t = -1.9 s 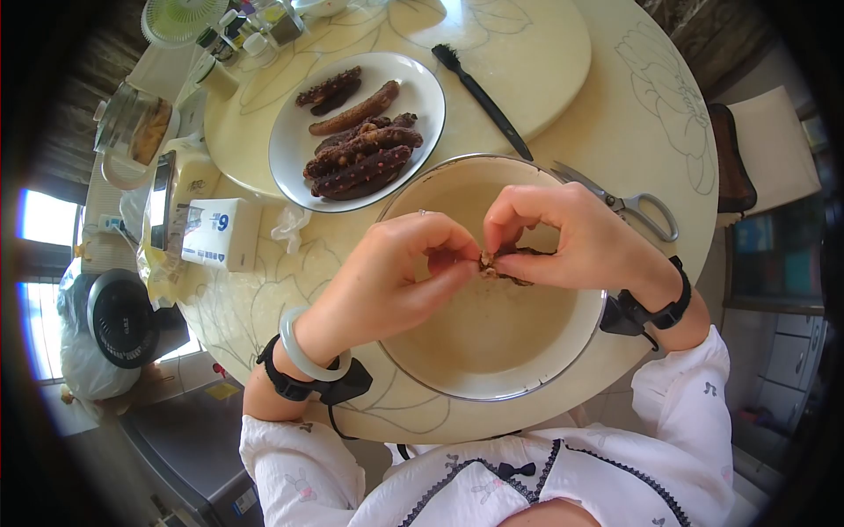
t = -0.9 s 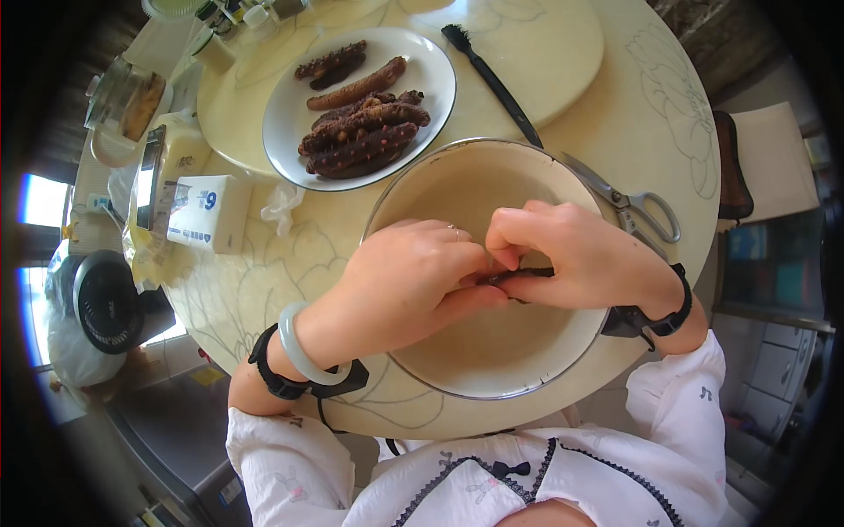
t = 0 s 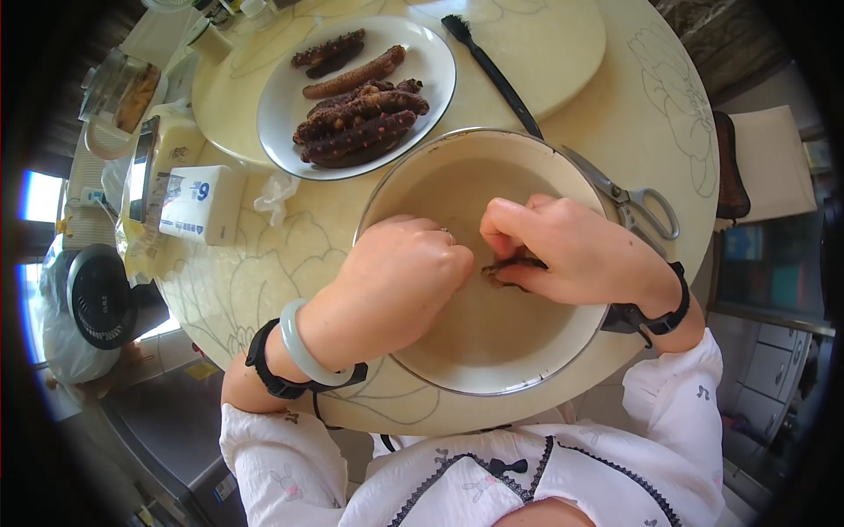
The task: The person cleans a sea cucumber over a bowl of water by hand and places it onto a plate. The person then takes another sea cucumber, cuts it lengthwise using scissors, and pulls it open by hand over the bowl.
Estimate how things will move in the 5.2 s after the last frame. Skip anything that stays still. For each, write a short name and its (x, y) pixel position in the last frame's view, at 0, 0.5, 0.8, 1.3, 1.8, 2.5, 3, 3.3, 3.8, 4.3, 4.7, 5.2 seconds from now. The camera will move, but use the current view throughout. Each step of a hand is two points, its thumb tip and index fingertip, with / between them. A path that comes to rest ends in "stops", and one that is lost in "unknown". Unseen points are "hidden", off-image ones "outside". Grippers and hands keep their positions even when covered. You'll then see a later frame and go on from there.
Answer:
left hand: (439, 280)/(441, 278) (472, 287)/(476, 268) (466, 275)/(478, 262) (456, 276)/(458, 265) (465, 279)/(469, 269) (444, 279)/(451, 275) (483, 299)/(475, 270) (478, 286)/(477, 272) (444, 287)/(456, 279) (463, 294)/(497, 269) (454, 302)/(487, 276) (473, 296)/(483, 279)
right hand: (506, 276)/(507, 245) (501, 287)/(499, 253) (502, 279)/(500, 245) (507, 279)/(505, 245) (499, 286)/(502, 253) (503, 273)/(501, 253) (515, 283)/(539, 258) (515, 279)/(535, 249) (513, 269)/(528, 245) (506, 279)/(528, 243) (509, 268)/(530, 240) (506, 278)/(526, 246)

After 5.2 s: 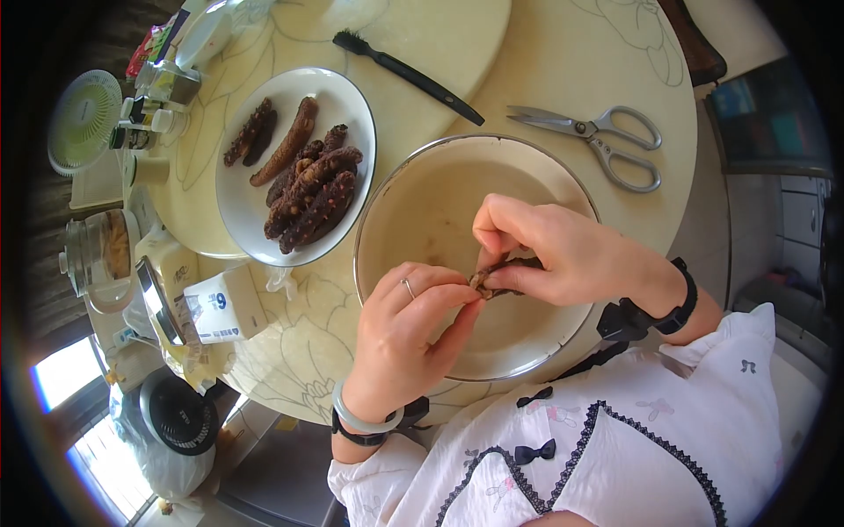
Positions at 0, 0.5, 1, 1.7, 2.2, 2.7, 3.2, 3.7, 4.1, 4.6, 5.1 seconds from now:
dark brown slit sea cucumber: (501, 273) (503, 276) (504, 276) (504, 283) (505, 281) (504, 282) (504, 282) (494, 271) (484, 276) (497, 271) (493, 287)
left hand: (472, 301)/(472, 290) (462, 311)/(479, 294) (475, 310)/(475, 299) (470, 310)/(473, 297) (469, 315)/(473, 303) (465, 311)/(464, 316) (464, 317)/(464, 316) (462, 306)/(467, 293) (468, 304)/(470, 292) (465, 301)/(474, 281) (467, 303)/(460, 294)
right hand: (494, 276)/(500, 244) (491, 285)/(499, 252) (494, 283)/(499, 250) (497, 287)/(501, 255) (496, 289)/(503, 253) (490, 287)/(503, 249) (493, 287)/(506, 251) (492, 278)/(489, 249) (501, 276)/(479, 253) (484, 276)/(492, 247) (483, 283)/(491, 259)

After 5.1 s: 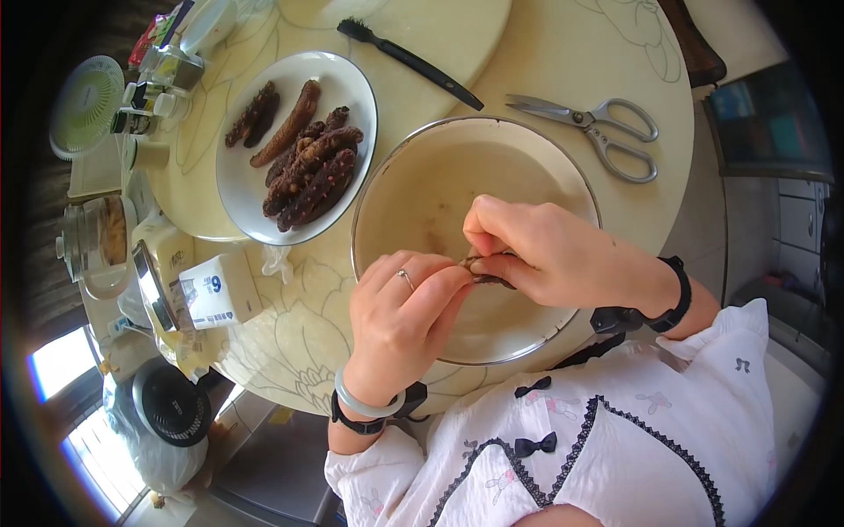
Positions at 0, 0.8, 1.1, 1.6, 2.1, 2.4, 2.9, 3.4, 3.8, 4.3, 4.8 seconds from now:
dark brown slit sea cucumber: (491, 267) (500, 259) (496, 265) (493, 268) (494, 265) (489, 258) (479, 254) (491, 258) (498, 252) (483, 248) (480, 264)
left hand: (464, 285)/(458, 274) (459, 296)/(462, 291) (467, 293)/(471, 280) (467, 294)/(471, 290) (455, 314)/(466, 286) (456, 299)/(465, 274) (469, 281)/(453, 281) (483, 284)/(456, 282) (469, 271)/(466, 258) (457, 252)/(457, 249) (481, 270)/(457, 266)
right hand: (481, 264)/(489, 238) (495, 272)/(487, 266) (491, 274)/(481, 263) (485, 275)/(487, 276) (488, 276)/(483, 268) (483, 267)/(484, 259) (492, 255)/(498, 250) (492, 263)/(487, 255) (498, 254)/(486, 249) (491, 247)/(488, 239) (492, 255)/(502, 255)

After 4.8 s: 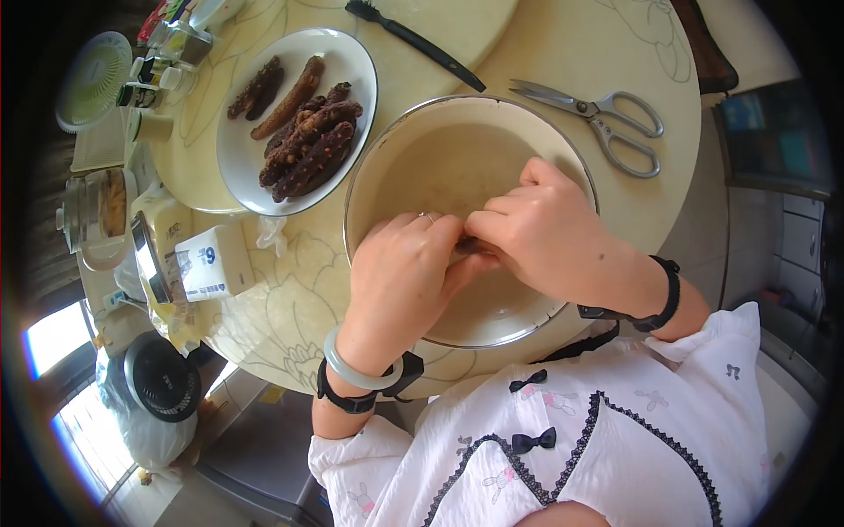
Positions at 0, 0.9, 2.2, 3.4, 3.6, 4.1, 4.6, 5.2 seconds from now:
dark brown slit sea cucumber: (475, 245) (481, 240) (481, 244) (498, 231) (499, 226) (506, 238) (504, 236) (481, 234)
left hand: (475, 252)/(451, 246) (486, 257)/(462, 252) (478, 256)/(456, 260) (470, 261)/(477, 250) (466, 254)/(468, 245) (471, 264)/(480, 258) (467, 272)/(474, 269) (467, 253)/(463, 240)
right hand: (487, 238)/(497, 238) (499, 233)/(498, 228) (500, 238)/(504, 232) (493, 238)/(485, 225) (496, 232)/(486, 224) (499, 239)/(486, 234) (494, 246)/(487, 237) (490, 237)/(486, 226)

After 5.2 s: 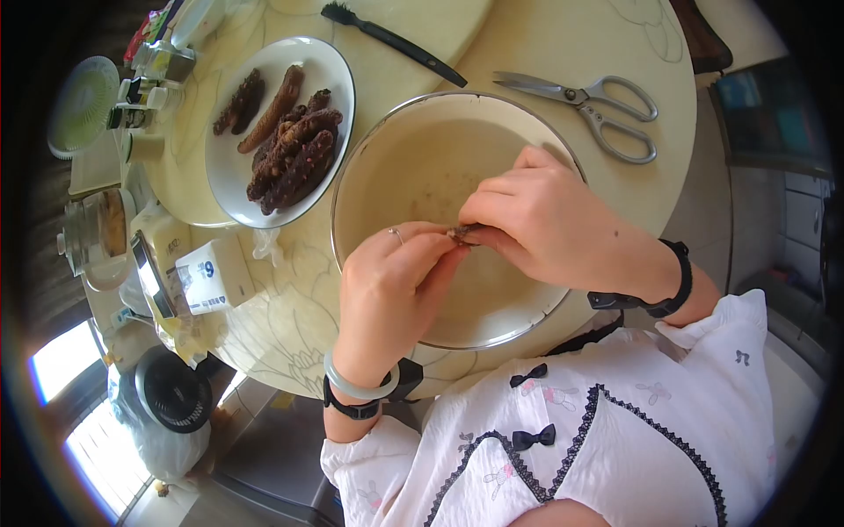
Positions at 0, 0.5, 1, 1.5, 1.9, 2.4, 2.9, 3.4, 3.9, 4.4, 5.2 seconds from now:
dark brown slit sea cucumber: (471, 233) (464, 247) (479, 243) (491, 240) (493, 239) (497, 244) (490, 246) (494, 241) (490, 235) (485, 231) (484, 224)
left hand: (457, 253)/(452, 241) (454, 256)/(445, 244) (443, 252)/(440, 252) (448, 264)/(451, 249) (437, 256)/(442, 250) (450, 266)/(456, 253) (464, 264)/(455, 248) (451, 257)/(447, 251) (442, 252)/(445, 241) (443, 239)/(443, 223) (447, 241)/(445, 223)
right hand: (480, 236)/(475, 224) (478, 247)/(478, 246) (477, 253)/(476, 236) (488, 253)/(481, 237) (494, 249)/(491, 230) (492, 260)/(484, 243) (498, 253)/(490, 235) (488, 257)/(481, 242) (488, 249)/(478, 233) (487, 242)/(481, 230) (475, 226)/(471, 217)

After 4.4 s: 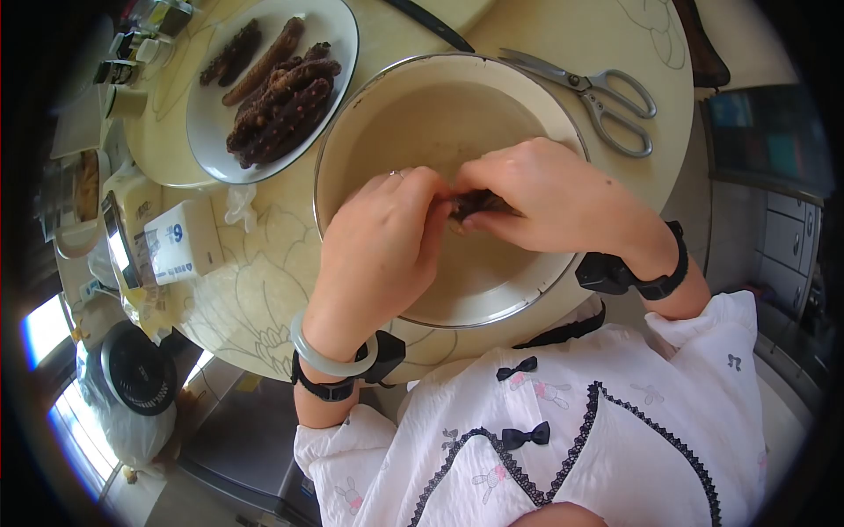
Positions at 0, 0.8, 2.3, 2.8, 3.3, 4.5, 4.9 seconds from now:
left hand: (434, 209)/(437, 191) (440, 210)/(440, 190) (433, 214)/(435, 197) (426, 211)/(430, 194) (420, 216)/(418, 214) (436, 205)/(435, 196) (420, 208)/(423, 197)
right hand: (481, 217)/(474, 204) (470, 197)/(466, 188) (475, 208)/(467, 198) (476, 205)/(468, 195) (478, 201)/(476, 198) (470, 206)/(465, 194) (475, 200)/(477, 191)

